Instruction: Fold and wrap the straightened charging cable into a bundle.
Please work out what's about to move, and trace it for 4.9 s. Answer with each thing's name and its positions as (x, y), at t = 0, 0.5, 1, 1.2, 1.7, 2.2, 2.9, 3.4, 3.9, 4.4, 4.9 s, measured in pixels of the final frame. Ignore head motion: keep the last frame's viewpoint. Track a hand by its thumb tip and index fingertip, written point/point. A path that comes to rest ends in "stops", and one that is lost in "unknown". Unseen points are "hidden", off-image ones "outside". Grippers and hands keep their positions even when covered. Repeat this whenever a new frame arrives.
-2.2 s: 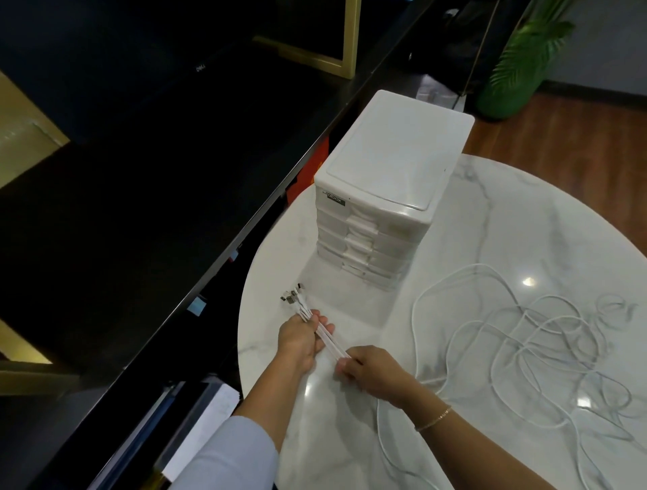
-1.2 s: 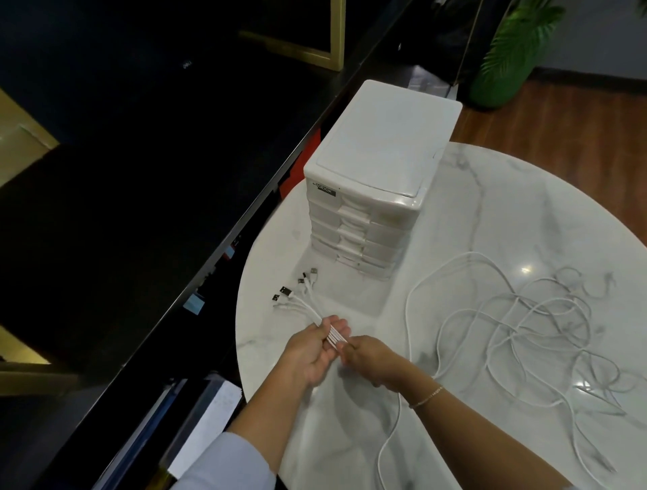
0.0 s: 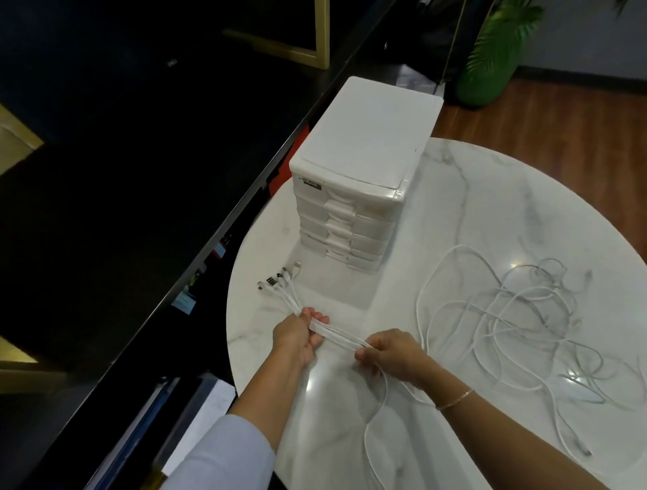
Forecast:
bunch of white charging cables: (342, 338) (337, 339) (331, 334) (324, 338) (336, 331) (338, 335) (358, 342) (406, 348) (386, 349) (341, 338) (344, 336)
left hand: (309, 311)/(316, 312) (313, 310)/(321, 311) (316, 313)/(324, 314) (314, 317)/(324, 319) (326, 320)/(330, 318) (327, 317)/(330, 313) (332, 310)/(334, 306) (321, 304)/(322, 301) (319, 306)/(321, 304) (316, 304)/(319, 301) (342, 326)/(345, 325)
right hand: (356, 351)/(360, 366) (345, 349)/(342, 359) (339, 330)/(343, 335) (325, 343)/(328, 335) (339, 334)/(343, 336) (345, 346)/(340, 358) (362, 362)/(368, 369) (439, 379)/(436, 391) (395, 348)/(389, 324) (349, 337)/(343, 354) (344, 331)/(345, 359)

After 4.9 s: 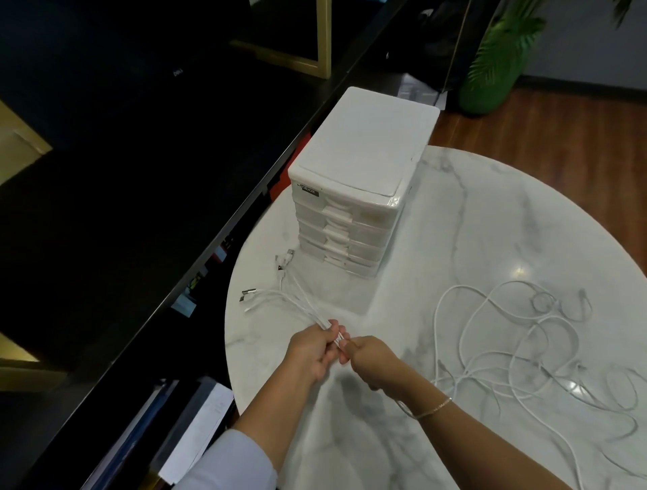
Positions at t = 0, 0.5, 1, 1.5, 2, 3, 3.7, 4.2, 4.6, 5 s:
bunch of white charging cables: (340, 340) (336, 332) (328, 331) (333, 331) (320, 331) (320, 321) (334, 338) (331, 339) (333, 347) (344, 350)
left hand: (338, 330)/(341, 329) (323, 314)/(336, 313) (294, 280)/(310, 283) (293, 289)/(301, 292) (276, 283)/(284, 279) (275, 266)/(281, 275) (315, 315)/(324, 317) (317, 314)/(327, 313) (312, 319)/(318, 312) (303, 320)/(309, 310)
right hand: (340, 336)/(340, 363) (341, 333)/(344, 363) (336, 333)/(342, 357) (343, 329)/(341, 343) (333, 327)/(330, 337) (327, 325)/(335, 350) (345, 345)/(345, 364) (335, 344)/(344, 360) (339, 351)/(334, 363) (362, 360)/(348, 362)

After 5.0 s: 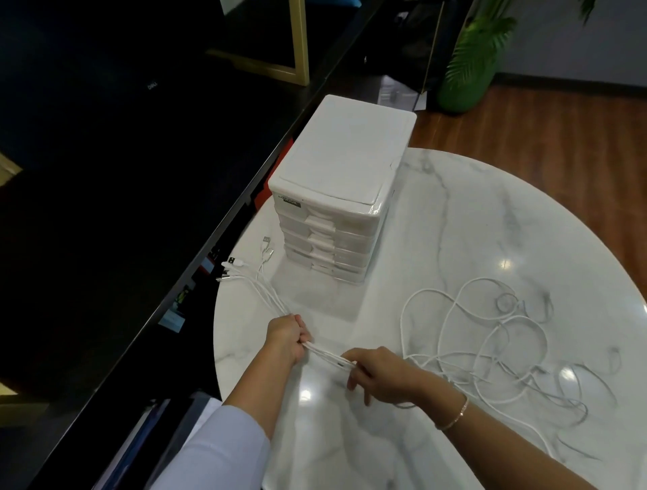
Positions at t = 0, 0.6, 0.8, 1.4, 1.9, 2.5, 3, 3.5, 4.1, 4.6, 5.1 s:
bunch of white charging cables: (336, 359) (374, 329) (375, 325) (403, 319) (309, 336) (324, 327) (317, 339) (324, 327) (338, 327) (346, 340) (354, 337)
left hand: (293, 330)/(298, 320) (286, 324)/(293, 313) (285, 322)/(290, 311) (270, 324)/(274, 314) (278, 315)/(283, 309) (310, 313)/(318, 314) (309, 326)/(316, 323) (306, 308)/(314, 306) (308, 298)/(316, 300) (308, 304)/(315, 305) (309, 296)/(299, 304)
right hand: (354, 368)/(339, 371) (422, 338)/(408, 334) (415, 327)/(403, 321) (487, 306)/(493, 313) (302, 345)/(308, 332) (328, 328)/(325, 349) (321, 331)/(319, 323) (333, 331)/(331, 353) (351, 340)/(359, 367) (358, 346)/(368, 375) (367, 342)/(378, 370)

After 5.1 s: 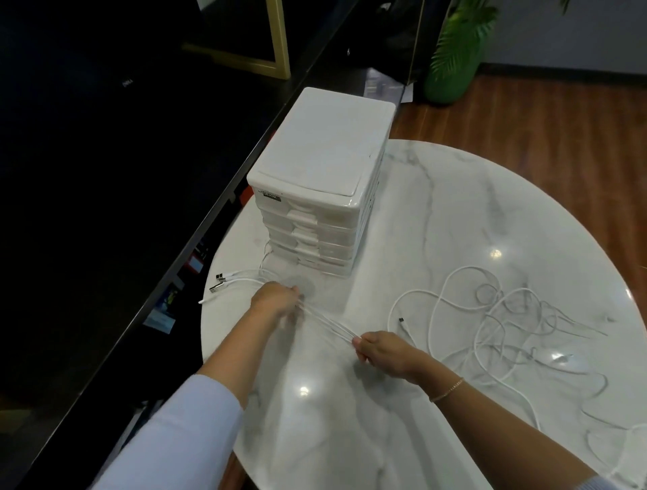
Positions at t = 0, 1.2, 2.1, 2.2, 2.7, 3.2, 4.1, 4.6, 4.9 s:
bunch of white charging cables: (341, 329) (361, 339) (382, 332) (380, 338) (375, 336) (377, 335) (367, 323) (360, 325) (346, 326)
left hand: (295, 291)/(286, 299) (362, 298)/(337, 323) (385, 310)/(371, 329) (385, 314)/(365, 332) (370, 307)/(347, 327) (366, 308)/(344, 326) (342, 296)/(323, 310) (301, 277)/(271, 291) (285, 267)/(281, 275)
right hand: (353, 334)/(364, 361) (367, 342)/(374, 368) (392, 324)/(389, 344) (389, 326)/(382, 348) (384, 334)/(388, 356) (387, 314)/(382, 353) (386, 326)/(395, 348) (385, 335)/(383, 349) (368, 335)/(371, 346)

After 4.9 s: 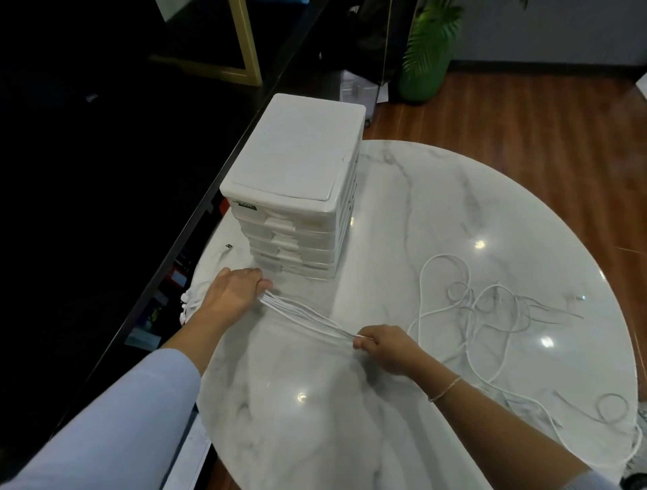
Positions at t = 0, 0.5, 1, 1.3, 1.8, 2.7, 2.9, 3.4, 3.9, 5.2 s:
bunch of white charging cables: (334, 329) (339, 328) (345, 331) (344, 327) (342, 325) (346, 333) (353, 335) (356, 328) (356, 323) (395, 366)
left hand: (268, 275)/(266, 283) (301, 309)/(302, 307) (323, 308)/(326, 317) (319, 310)/(315, 314) (312, 306)/(295, 317) (287, 302)/(280, 299) (339, 344)/(336, 311) (274, 314)/(259, 305) (284, 290)/(279, 286) (408, 379)/(386, 353)
right hand: (356, 337)/(360, 348) (358, 332)/(360, 343) (364, 331)/(367, 345) (364, 330)/(363, 342) (365, 329)/(361, 341) (371, 337)/(367, 349) (369, 335)/(365, 350) (383, 325)/(392, 352) (384, 323)/(394, 350) (400, 369)/(413, 384)

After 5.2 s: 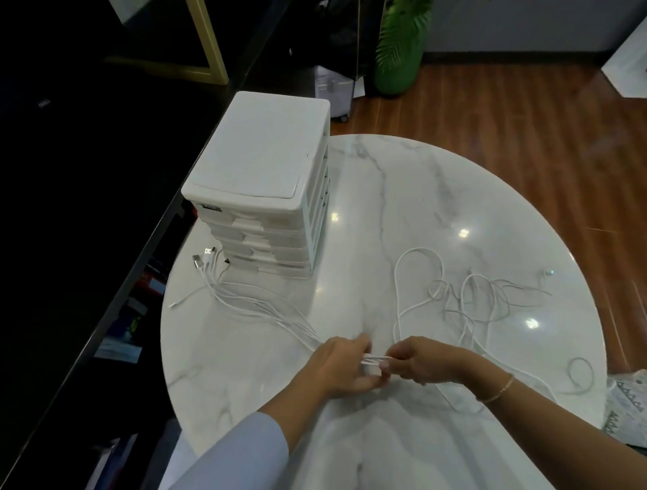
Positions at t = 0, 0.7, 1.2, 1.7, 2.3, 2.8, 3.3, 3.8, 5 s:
bunch of white charging cables: (373, 360) (358, 376) (359, 381) (355, 396) (370, 393) (365, 390) (368, 388) (359, 386) (359, 393)
left hand: (386, 371)/(364, 347) (360, 392)/(341, 370) (361, 372)/(352, 379) (349, 366)/(336, 378) (368, 366)/(369, 393) (352, 378)/(345, 395) (359, 381)/(350, 397) (341, 376)/(339, 388) (343, 376)/(344, 385)
right hand: (378, 362)/(390, 376) (363, 370)/(374, 366) (360, 381)/(367, 384) (352, 395)/(373, 399) (367, 392)/(373, 398) (371, 395)/(380, 405) (375, 388)/(384, 401) (374, 381)/(398, 404) (370, 399)/(367, 405)

